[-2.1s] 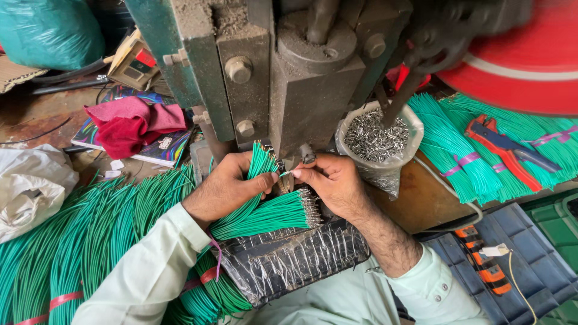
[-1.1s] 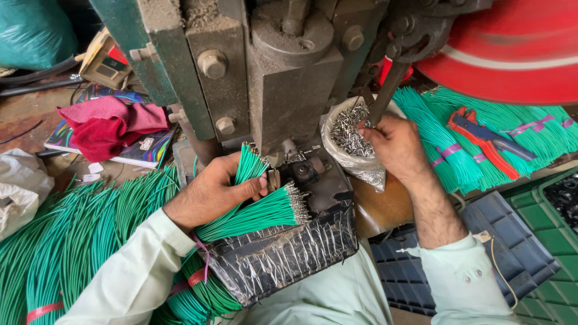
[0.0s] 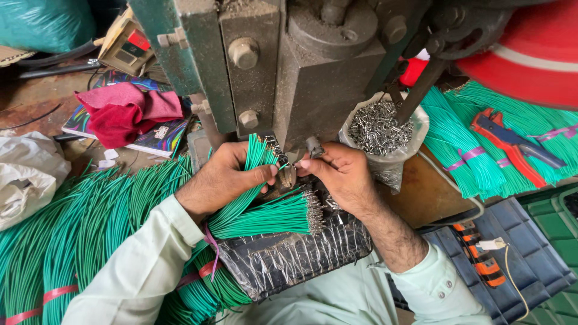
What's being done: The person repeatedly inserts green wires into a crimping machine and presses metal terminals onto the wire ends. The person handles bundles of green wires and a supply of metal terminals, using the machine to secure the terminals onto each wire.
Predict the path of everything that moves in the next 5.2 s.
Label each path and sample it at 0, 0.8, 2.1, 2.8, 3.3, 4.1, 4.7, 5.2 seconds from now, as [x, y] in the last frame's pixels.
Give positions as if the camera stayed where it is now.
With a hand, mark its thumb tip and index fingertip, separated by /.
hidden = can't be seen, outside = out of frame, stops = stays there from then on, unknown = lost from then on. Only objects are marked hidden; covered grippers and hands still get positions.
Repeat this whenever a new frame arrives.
small metal terminal: hidden hidden hidden [325, 156] [292, 166] hidden hidden hidden
small metal terminal: hidden hidden hidden hidden hidden hidden [346, 186] [295, 164]
right hand: [304, 165]/[301, 161] [334, 183]/[331, 176] [327, 175]/[320, 170] [333, 157]/[327, 155] [300, 168]/[299, 165] [345, 191]/[342, 183] [353, 185]/[351, 180] [304, 164]/[302, 160]

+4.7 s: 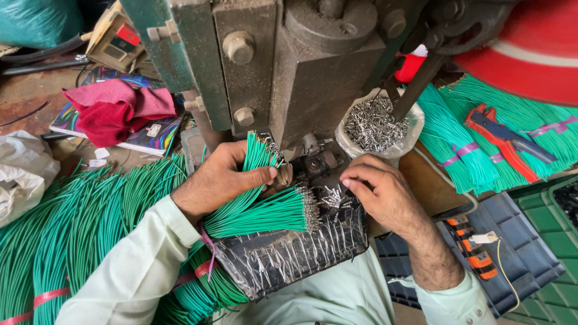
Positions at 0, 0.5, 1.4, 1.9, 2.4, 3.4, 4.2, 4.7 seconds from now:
small metal terminal: [342, 183] [291, 162] hidden hidden hidden hidden hidden hidden
small metal terminal: hidden hidden hidden hidden hidden [312, 162] [287, 160] hidden
right hand: [350, 183]/[347, 178] [300, 162]/[298, 158] [331, 194]/[330, 187] [331, 184]/[326, 174] [330, 184]/[328, 180] [321, 162]/[316, 157] [294, 162]/[291, 156] [327, 184]/[324, 176]

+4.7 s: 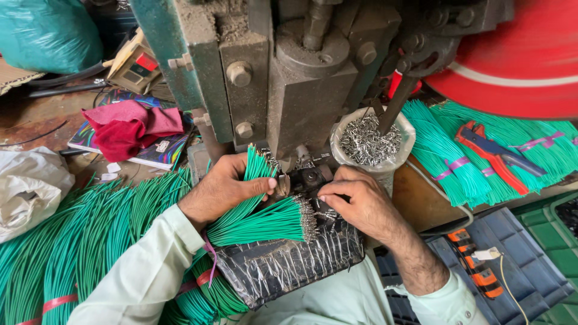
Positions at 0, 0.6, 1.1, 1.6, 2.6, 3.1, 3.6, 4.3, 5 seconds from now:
small metal terminal: hidden hidden hidden hidden hidden [335, 201] [293, 172] [292, 181] hidden
right hand: [327, 199]/[324, 192] [296, 178]/[294, 174] [298, 180]/[294, 175] [341, 203]/[340, 198] [296, 176]/[293, 173] [340, 204]/[337, 195] [304, 177]/[298, 170] [299, 181]/[294, 175] [328, 180]/[326, 177]

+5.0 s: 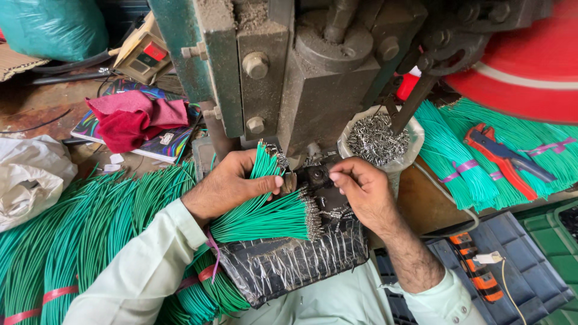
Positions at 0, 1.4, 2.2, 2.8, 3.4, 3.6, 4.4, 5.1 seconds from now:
small metal terminal: hidden hidden [294, 169] [303, 181] hidden hidden hidden hidden
small metal terminal: hidden hidden hidden hidden [322, 169] [299, 168] hidden hidden
right hand: [333, 176]/[331, 173] [337, 208]/[336, 203] [302, 170]/[301, 169] [314, 184]/[308, 178] [330, 168]/[325, 166] [310, 169]/[306, 163] [318, 185]/[309, 177] [307, 169]/[303, 163]

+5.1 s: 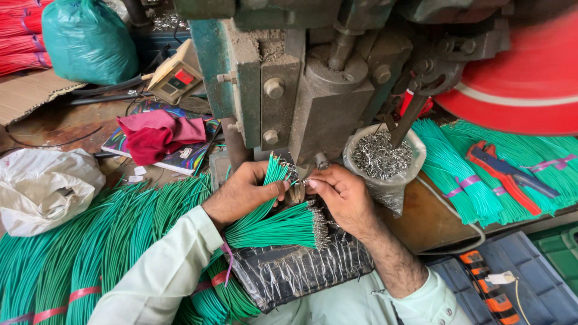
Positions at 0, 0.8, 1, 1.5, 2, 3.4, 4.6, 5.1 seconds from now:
small metal terminal: [304, 182] [313, 194] hidden hidden hidden hidden hidden hidden
small metal terminal: hidden hidden hidden [320, 183] [303, 184] hidden hidden hidden
small metal terminal: hidden hidden hidden hidden hidden hidden [326, 192] [303, 185]
right hand: [314, 184]/[311, 178] [321, 198]/[314, 192] [338, 224]/[336, 217] [333, 183]/[328, 180] [310, 186]/[308, 183] [315, 186]/[311, 181] [333, 192]/[327, 186] [310, 187]/[308, 185]

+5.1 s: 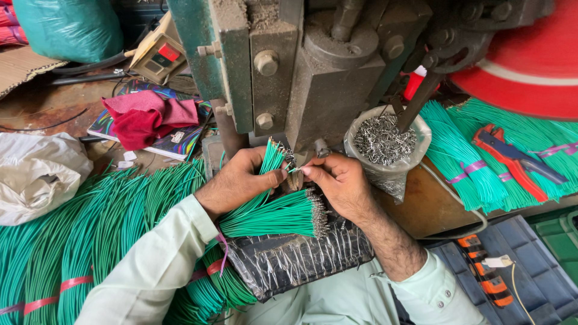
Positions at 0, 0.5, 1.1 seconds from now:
right hand: [308, 170]/[305, 168] [308, 171]/[305, 167] [338, 187]/[333, 184]

